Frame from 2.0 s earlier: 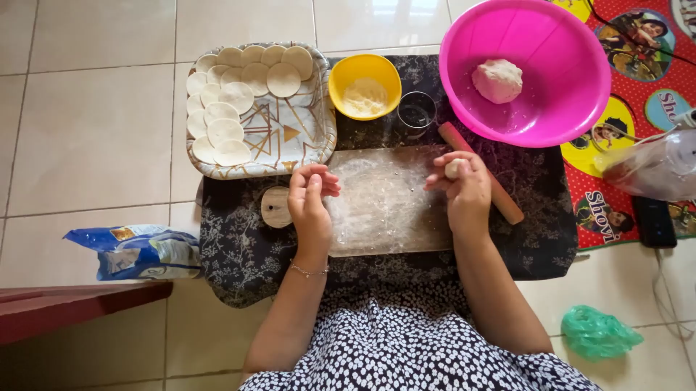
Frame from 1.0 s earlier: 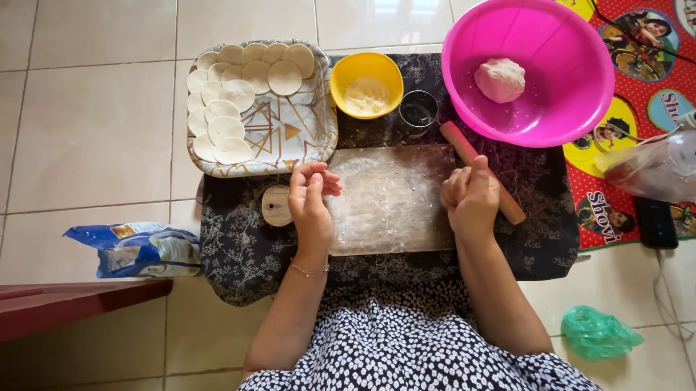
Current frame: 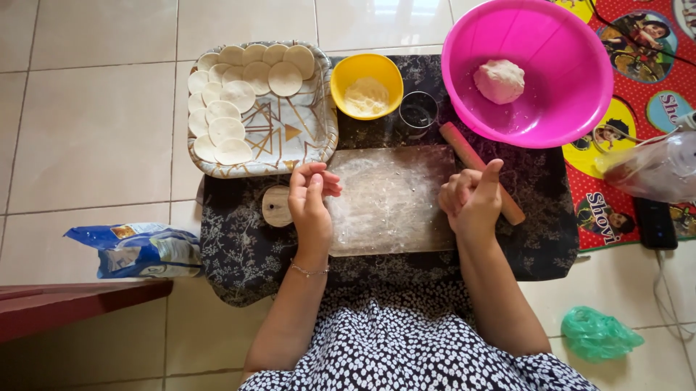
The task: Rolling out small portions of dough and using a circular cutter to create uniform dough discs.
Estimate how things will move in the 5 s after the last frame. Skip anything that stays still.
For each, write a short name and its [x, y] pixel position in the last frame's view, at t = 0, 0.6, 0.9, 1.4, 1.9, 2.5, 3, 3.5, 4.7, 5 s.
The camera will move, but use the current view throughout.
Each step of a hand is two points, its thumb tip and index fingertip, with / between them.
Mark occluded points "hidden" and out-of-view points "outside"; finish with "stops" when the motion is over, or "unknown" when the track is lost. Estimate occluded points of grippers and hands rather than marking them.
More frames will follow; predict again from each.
small piece of white dough: [450, 180] [442, 173] hidden hidden hidden hidden hidden hidden [321, 166] hidden
left hand: [316, 174]/[322, 166] [317, 174]/[324, 166] [317, 174]/[324, 167] [318, 174]/[327, 168] [318, 174]/[328, 169] [318, 175]/[328, 169] [365, 177]/[392, 173] [280, 159]/[299, 191] [307, 158]/[314, 146] [304, 155]/[305, 149]
right hand: [512, 166]/[468, 203] [449, 161]/[437, 155] [444, 164]/[430, 175] [458, 171]/[443, 209] [480, 163]/[450, 190] [476, 161]/[453, 197] [448, 186]/[422, 176] [463, 172]/[443, 163] [458, 169]/[440, 171] [458, 168]/[439, 172]

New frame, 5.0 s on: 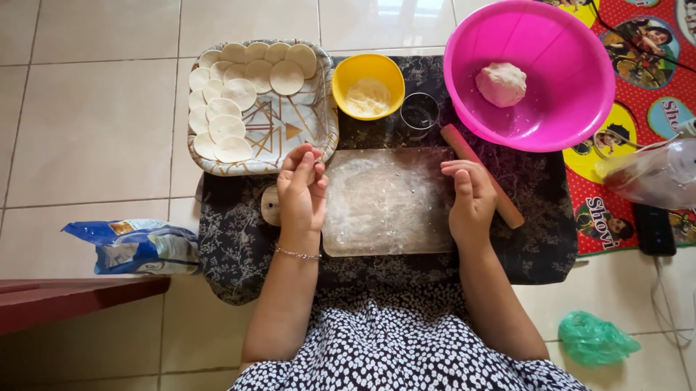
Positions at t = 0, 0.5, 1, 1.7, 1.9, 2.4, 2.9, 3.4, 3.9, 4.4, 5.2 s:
small piece of white dough: hidden hidden hidden [322, 187] [316, 190] [341, 166] [338, 165] [331, 180] [320, 182] stops
metal ring cutter: [419, 112] [419, 112] [419, 112] [419, 112] [419, 112] [419, 112] [419, 112] [418, 110] [397, 190] [392, 189] [408, 174]
left hand: [306, 153]/[307, 147] [277, 159]/[292, 186] [315, 154]/[322, 152] [320, 160]/[329, 163] [303, 157]/[323, 177] [336, 163]/[346, 149] [331, 161]/[343, 147] [330, 163]/[339, 156] [307, 152]/[326, 173] [311, 153]/[331, 165] [320, 156]/[338, 165]
right hand: [461, 168]/[441, 172] [462, 170]/[441, 172] [464, 170]/[442, 173] [465, 173]/[441, 176] [465, 171]/[440, 177] [455, 171]/[434, 181] [399, 200]/[382, 206] [422, 144]/[424, 121] [401, 211]/[409, 204] [385, 212]/[392, 162] [398, 190]/[412, 144]

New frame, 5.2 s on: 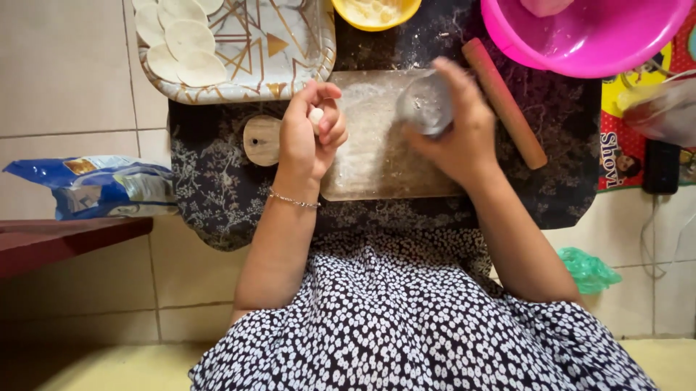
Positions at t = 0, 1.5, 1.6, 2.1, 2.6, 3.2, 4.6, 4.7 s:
small piece of white dough: [315, 116] [327, 120] [326, 120] [324, 117] [323, 114] hidden [317, 102] [323, 97]
metal ring cutter: [425, 105] [440, 14] [441, 17] [453, 28] stops
left hand: [313, 80]/[336, 93] [327, 84]/[338, 70] [318, 79]/[335, 70] [294, 80]/[317, 87] [325, 91]/[327, 68] [290, 85]/[313, 120] [313, 96]/[311, 69] [318, 90]/[310, 66]
right hand: [408, 124]/[434, 65] [427, 55]/outside [431, 56]/outside [393, 85]/[380, 80] [392, 78]/[378, 82] [380, 15]/outside [421, 136]/[406, 134] [406, 141]/[389, 138]

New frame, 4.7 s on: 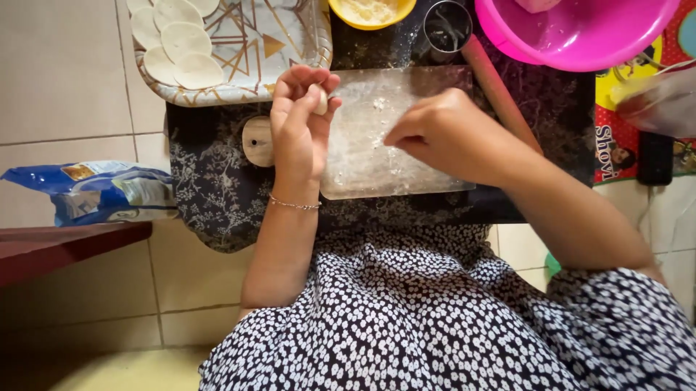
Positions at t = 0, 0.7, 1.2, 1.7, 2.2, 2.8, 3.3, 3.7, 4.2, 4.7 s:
small piece of white dough: [319, 100] [308, 118] [308, 119] [309, 120] [308, 123] [316, 115] [323, 108] [326, 102] [413, 125] [421, 108]
left hand: [314, 93]/[305, 69] [301, 106]/[300, 80] [299, 106]/[298, 80] [302, 107]/[301, 81] [298, 100]/[303, 82] [248, 98]/[282, 115] [332, 108]/[315, 79] [320, 99]/[308, 84] [415, 141]/[409, 102] [405, 112]/[395, 92]
right hand: [403, 143]/[387, 140] [454, 125]/[441, 119] [408, 101]/[403, 93] [353, 202]/[358, 129] [346, 189]/[354, 113] [324, 216]/[329, 135] [351, 245]/[358, 166] [394, 194]/[420, 127] [417, 133]/[411, 106] [422, 102]/[412, 101]

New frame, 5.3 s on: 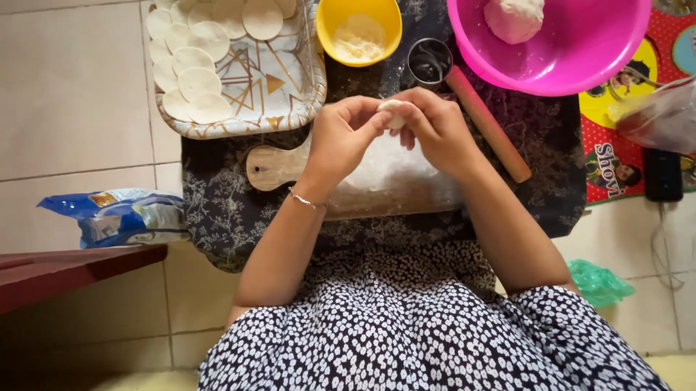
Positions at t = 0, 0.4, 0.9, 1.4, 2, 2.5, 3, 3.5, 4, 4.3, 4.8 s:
left hand: [389, 118]/[389, 108] [390, 129]/[383, 116] [387, 127]/[385, 120] [394, 135]/[377, 108] [397, 137]/[387, 108] [393, 125]/[388, 115] [391, 118]/[387, 106] [395, 122]/[382, 89] [396, 135]/[378, 88] [389, 132]/[378, 95] [392, 127]/[374, 90]
right hand: [397, 104]/[386, 110] [394, 111]/[393, 124] [390, 115]/[393, 118] [382, 124]/[381, 118] [392, 114]/[402, 118] [386, 114]/[401, 127] [391, 113]/[397, 120] [390, 114]/[395, 117] [389, 114]/[395, 118] [382, 124]/[390, 124] [390, 119]/[401, 126]

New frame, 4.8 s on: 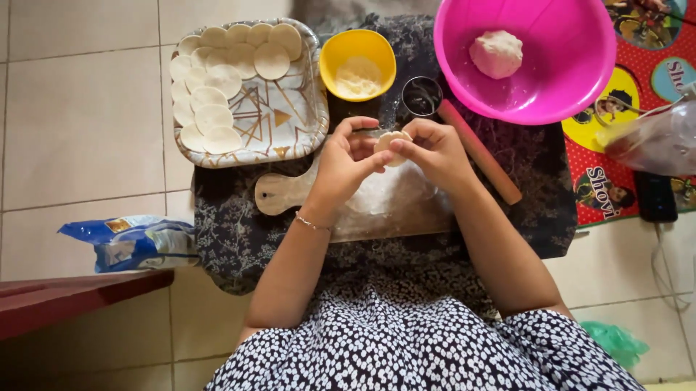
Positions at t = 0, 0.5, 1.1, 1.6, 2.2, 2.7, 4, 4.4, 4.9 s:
left hand: [389, 154]/[372, 121] [390, 152]/[376, 122] [385, 150]/[383, 148] [391, 155]/[386, 154] [383, 147]/[378, 144] [378, 143]/[376, 137] [392, 155]/[385, 150] [386, 152]/[380, 150] [387, 147]/[385, 144]

